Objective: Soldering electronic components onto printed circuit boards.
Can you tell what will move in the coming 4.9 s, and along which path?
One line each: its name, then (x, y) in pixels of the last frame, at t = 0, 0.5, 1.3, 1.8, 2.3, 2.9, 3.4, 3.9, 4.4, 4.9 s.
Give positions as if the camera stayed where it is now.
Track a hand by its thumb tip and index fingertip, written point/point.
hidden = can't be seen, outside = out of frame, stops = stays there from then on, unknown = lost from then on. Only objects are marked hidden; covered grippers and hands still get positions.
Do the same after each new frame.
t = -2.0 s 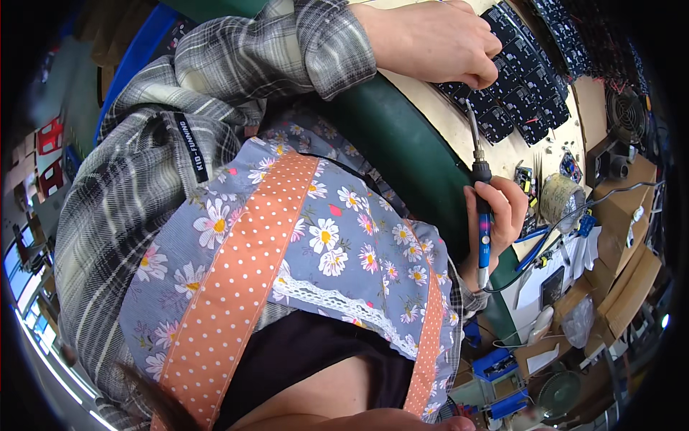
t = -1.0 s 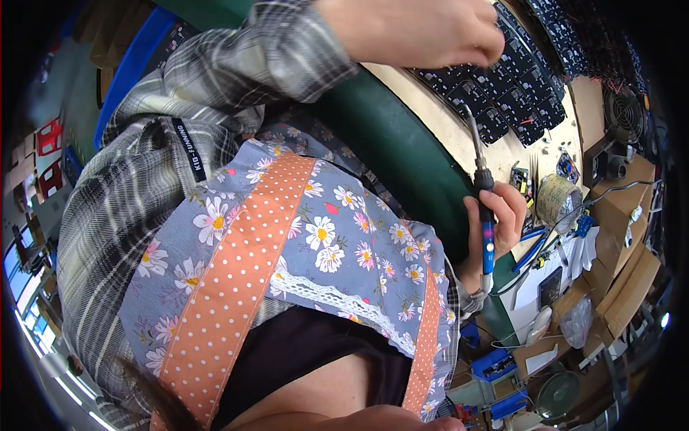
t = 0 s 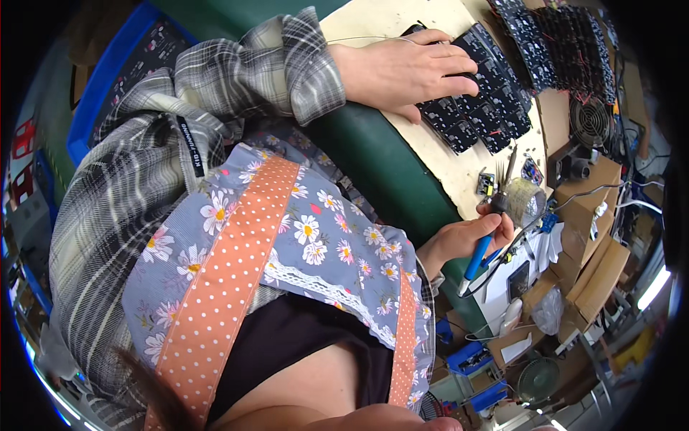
blue soldering iron: (491, 224) (491, 223) (488, 233) (518, 216) (505, 235) (489, 243) (487, 245) (487, 246) (488, 253) (490, 257)
thin solder wire: (393, 39) (392, 46) (421, 34) (442, 26) hidden hidden hidden hidden hidden (435, 76)
black circuit board panels: (458, 97) (454, 100) hidden outside outside outside outside outside outside hidden
black circuit board panels: (525, 41) (525, 41) (525, 41) (525, 41) (525, 56) (530, 47) (515, 56) (518, 53) (539, 88) (471, 135)
right hand: (501, 217)/(501, 216) (500, 215)/(500, 216) (501, 219)/(498, 218) (527, 211)/(528, 206) (515, 232)/(516, 227) (498, 243)/(499, 238) (497, 244)/(497, 238) (497, 247)/(498, 240) (497, 254)/(497, 245) (500, 261)/(499, 249)

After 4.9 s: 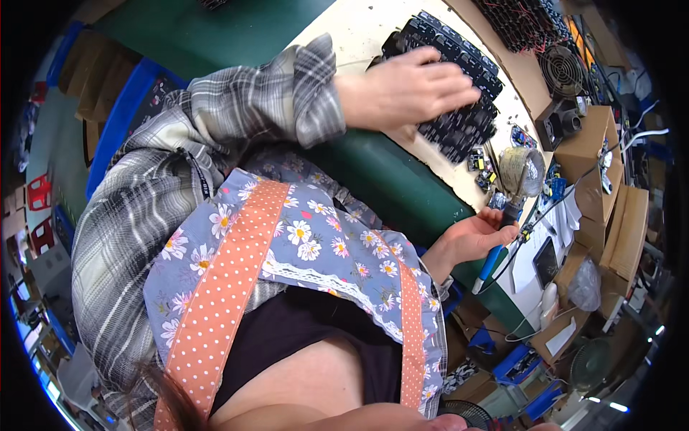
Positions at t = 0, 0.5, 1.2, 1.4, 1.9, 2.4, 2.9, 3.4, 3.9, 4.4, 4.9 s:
blue soldering iron: (504, 232) (481, 215) (428, 164) (419, 162) (414, 163) (419, 165) (420, 165) (421, 163) (425, 169) (511, 241) (413, 168)
thin solder wire: (385, 62) (329, 90) (360, 69) (364, 77) (371, 82) (363, 78) (376, 80) (354, 53) (363, 66) (354, 68) (360, 81)
black circuit board panels: (441, 108) (413, 113) (407, 116) stops
left hand: (410, 133)/(472, 92) (358, 91)/(359, 75) (352, 70)/(343, 64) (358, 82)/(348, 75) (364, 82)/(354, 77) (355, 82)/(350, 72) (364, 83)/(361, 75) (346, 60)/(347, 53) (352, 69)/(351, 62) (343, 70)/(338, 69) (349, 84)/(345, 79)
right hand: (514, 232)/(511, 221) (496, 219)/(495, 210) (417, 159)/(434, 154) (407, 158)/(425, 151) (401, 156)/(418, 149) (408, 159)/(426, 155) (409, 159)/(425, 155) (414, 159)/(428, 154) (422, 162)/(433, 159) (523, 242)/(526, 240) (409, 162)/(422, 153)

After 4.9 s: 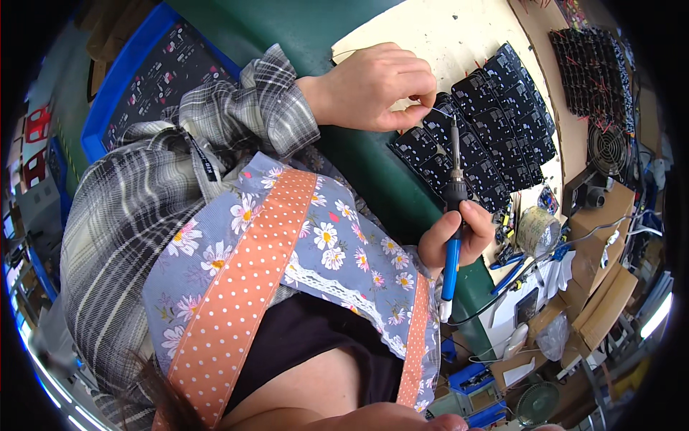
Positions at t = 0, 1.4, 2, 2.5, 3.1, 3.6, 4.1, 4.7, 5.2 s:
blue soldering iron: (454, 215) (441, 214) (434, 223) (503, 290) (466, 234) stops
thin solder wire: (433, 109) (428, 109) (427, 100) (433, 103) (460, 139) (468, 142) (458, 127) (471, 141) (459, 131)
left hand: (419, 106)/(420, 102) (415, 106)/(413, 102) (414, 98)/(415, 93) (419, 100)/(427, 95) (450, 133)/(456, 130) (458, 139)/(464, 137) (447, 127)/(453, 121) (461, 138)/(466, 135) (448, 131)/(454, 126)
right hand: (453, 210)/(467, 204) (430, 198)/(450, 199) (428, 197)/(441, 196) (517, 283)/(522, 283) (464, 230)/(480, 227) (462, 229)/(478, 225) (469, 231)/(482, 227) stops

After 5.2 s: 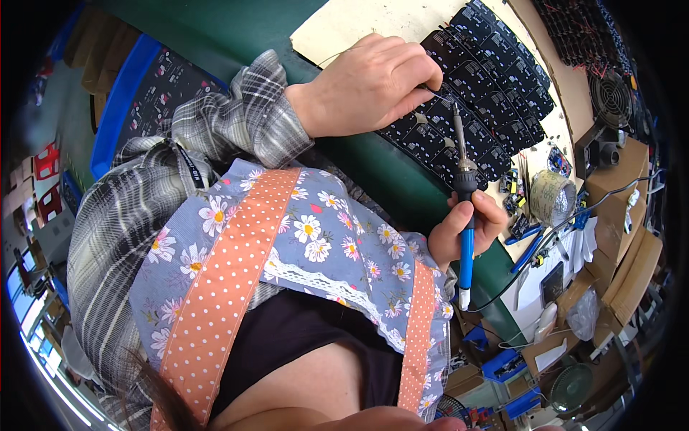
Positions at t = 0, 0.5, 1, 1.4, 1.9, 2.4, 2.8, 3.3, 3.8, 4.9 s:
blue soldering iron: (466, 205) (468, 205) (466, 206) (468, 207) (470, 209) (483, 233) (515, 276) (481, 224) (485, 228) (485, 221)
thin solder wire: (434, 94) (446, 104) (436, 107) (421, 108) (436, 103) (425, 126) (455, 117) (465, 122) (452, 121) (466, 121)
left hand: (423, 97)/(426, 89) (436, 102)/(439, 97) (427, 108)/(430, 101) (408, 104)/(411, 96) (421, 99)/(427, 93) (412, 121)/(419, 112) (440, 110)/(445, 103) (455, 116)/(458, 112) (437, 114)/(442, 110) (454, 114)/(457, 110)
right hand: (465, 201)/(479, 196) (466, 200)/(481, 199) (464, 202)/(480, 200) (468, 202)/(481, 201) (467, 203)/(483, 201) (475, 225)/(493, 223) (528, 265)/(531, 265) (477, 216)/(493, 215) (489, 222)/(496, 217) (483, 217)/(494, 211)

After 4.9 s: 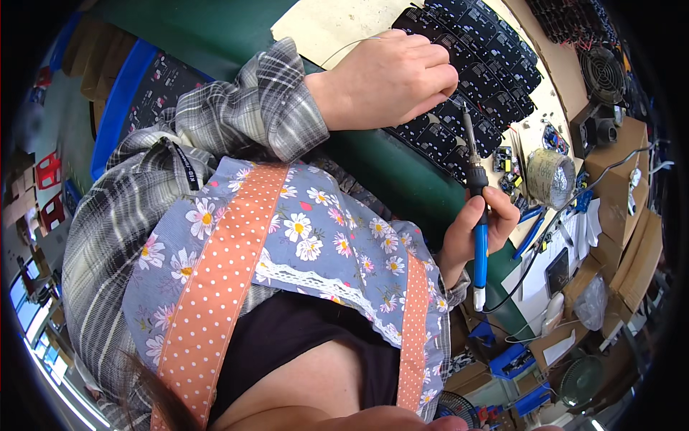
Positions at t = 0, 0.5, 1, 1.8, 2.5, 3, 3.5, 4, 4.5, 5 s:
blue soldering iron: (478, 201) (485, 209) (518, 256) (496, 214) (492, 213) (490, 211) (492, 213) stops
thin solder wire: (449, 99) (450, 102) (469, 109) (486, 122) (476, 120) (478, 119) (475, 118) (484, 119) (479, 121) (446, 116)
left hand: (437, 93)/(438, 88) (435, 96)/(437, 89) (459, 108)/(460, 98) (478, 116)/(478, 113) (473, 114)/(470, 108) (470, 114)/(470, 108) (467, 113)/(469, 107) (476, 114)/(475, 109) (468, 122)/(469, 113) (432, 111)/(439, 106)
right hand: (475, 198)/(487, 191) (488, 204)/(496, 197) (528, 245)/(533, 244) (497, 209)/(505, 204) (493, 206)/(501, 202) (490, 204)/(499, 201) (494, 208)/(500, 204) stops

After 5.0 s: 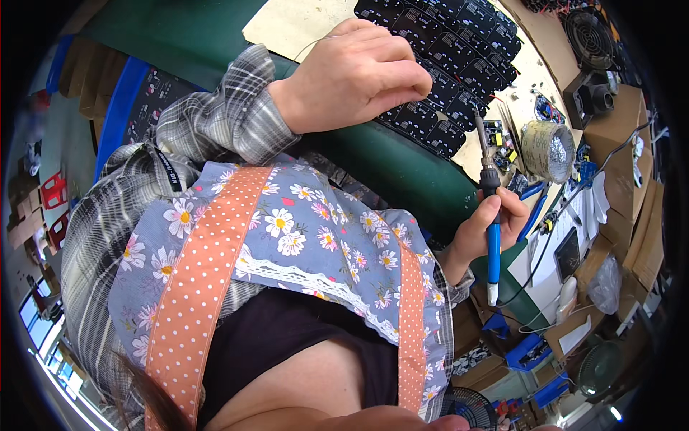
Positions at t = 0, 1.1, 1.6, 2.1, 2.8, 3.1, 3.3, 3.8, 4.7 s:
blue soldering iron: (492, 203) (497, 196) (502, 205) (501, 195) (499, 195) (506, 223) (529, 254) (464, 218) (438, 187)
thin solder wire: (427, 97) (466, 87) (471, 85) (475, 88) (474, 93) (432, 74) (409, 91) (417, 111) (370, 87)
left hand: (412, 94)/(417, 87) (463, 87)/(455, 79) (467, 86)/(459, 78) (468, 84)/(462, 76) (465, 86)/(460, 82) (434, 83)/(426, 67) (391, 96)/(398, 66) (405, 105)/(405, 100) (355, 85)/(351, 80)
right hand: (496, 196)/(502, 192) (500, 190)/(509, 186) (500, 195)/(509, 192) (496, 187)/(508, 182) (500, 186)/(509, 182) (506, 204)/(513, 199) (545, 238)/(552, 233) (469, 221)/(474, 212) (440, 189)/(450, 182)

